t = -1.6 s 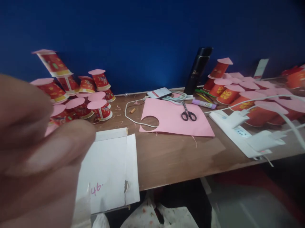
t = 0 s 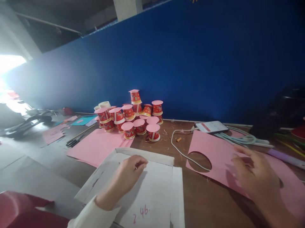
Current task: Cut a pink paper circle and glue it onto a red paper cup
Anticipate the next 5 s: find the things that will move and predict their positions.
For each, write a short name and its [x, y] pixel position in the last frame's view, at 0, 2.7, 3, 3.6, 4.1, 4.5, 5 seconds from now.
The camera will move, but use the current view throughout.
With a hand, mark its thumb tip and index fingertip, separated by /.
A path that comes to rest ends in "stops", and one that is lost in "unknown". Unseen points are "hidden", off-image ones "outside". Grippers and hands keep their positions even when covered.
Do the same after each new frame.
red paper cup: hidden [97, 72] [167, 109] [213, 153] [210, 149] [185, 137] [175, 120]
red paper cup: hidden [103, 77] [175, 109] [222, 151] [262, 150] [250, 148] [184, 142]
left hand: [144, 164]/[147, 165] [91, 77]/[89, 80] [158, 117]/[160, 122] [213, 164]/[216, 170] [206, 161]/[207, 167] [187, 143]/[186, 148] [175, 134]/[176, 137]

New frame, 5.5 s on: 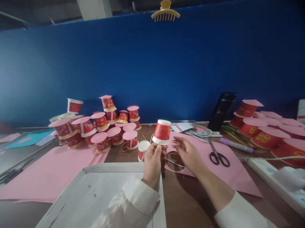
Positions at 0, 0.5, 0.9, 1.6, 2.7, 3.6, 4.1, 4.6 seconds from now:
red paper cup: [162, 132] [185, 133] [175, 135] [176, 136] [164, 132] [184, 135] [176, 135] [178, 136]
white marker: [212, 133] [212, 133] [212, 133] [212, 133] [212, 133] [212, 133] [212, 133] [207, 129]
left hand: [161, 142]/[163, 147] [182, 146]/[185, 150] [175, 144]/[177, 147] [178, 144]/[179, 149] [165, 141]/[167, 143] [182, 148]/[184, 152] [177, 145]/[178, 148] [178, 146]/[179, 149]
right hand: [176, 145]/[173, 137] [185, 146]/[183, 144] [183, 146]/[180, 146] [186, 146]/[182, 147] [199, 141]/[196, 139] [185, 156]/[185, 157] [189, 147]/[186, 147] [193, 137]/[196, 136]

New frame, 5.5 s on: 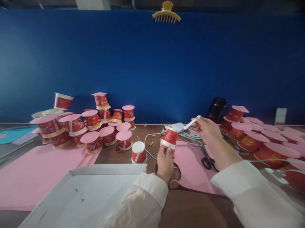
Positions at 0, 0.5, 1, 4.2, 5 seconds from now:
red paper cup: [170, 137] [170, 137] [169, 137] [275, 215] [210, 159]
white marker: [190, 124] [195, 130] [200, 136] hidden hidden
left hand: [170, 147]/[171, 150] [170, 147]/[171, 150] [169, 146]/[170, 148] outside [205, 177]/[208, 181]

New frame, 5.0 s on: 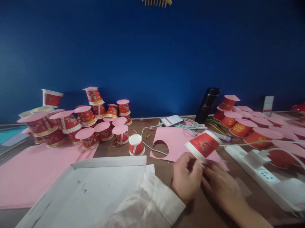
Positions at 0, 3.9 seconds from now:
red paper cup: [204, 145] [193, 140]
pink paper sheet with a circular cutout: [183, 144] [181, 132]
left hand: [199, 162]/[202, 165] [190, 150]/[190, 148]
right hand: [200, 171]/[196, 167] [164, 138]/[162, 134]

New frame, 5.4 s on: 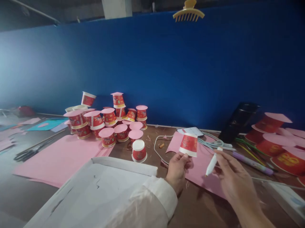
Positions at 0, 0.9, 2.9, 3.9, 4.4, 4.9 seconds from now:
red paper cup: [189, 144] [189, 147] [193, 149] stops
white marker with an orange end: [213, 161] [216, 160] [242, 161] [216, 165] stops
left hand: [191, 153]/[187, 158] [190, 153]/[185, 156] [189, 155]/[192, 156] [196, 159]/[196, 159] [198, 160]/[197, 160] [199, 160]/[198, 162]
right hand: [218, 157]/[218, 150] [217, 157]/[217, 144] [227, 155]/[224, 149] [205, 162]/[203, 158] stops

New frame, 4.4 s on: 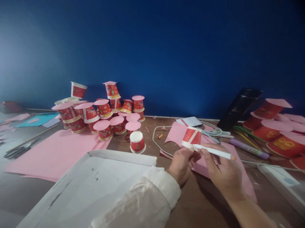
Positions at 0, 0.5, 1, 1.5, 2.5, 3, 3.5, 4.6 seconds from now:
red paper cup: [192, 138] [192, 139] [192, 138] [191, 136] [192, 137] [201, 143] [200, 140] [192, 136]
white marker with an orange end: [214, 151] [214, 151] [213, 151] [215, 152] [235, 147] [218, 147] [227, 147] [220, 156]
left hand: [198, 148]/[197, 148] [199, 148]/[197, 150] [199, 148]/[198, 151] [198, 148]/[199, 152] [199, 149]/[199, 151] [210, 155]/[210, 157] [193, 146]/[195, 148] [194, 147]/[196, 151]
right hand: [204, 150]/[202, 146] [203, 150]/[201, 145] [203, 149]/[201, 146] [204, 150]/[202, 146] [223, 142]/[225, 136] [208, 140]/[209, 138] [221, 141]/[227, 135] [206, 152]/[204, 147]

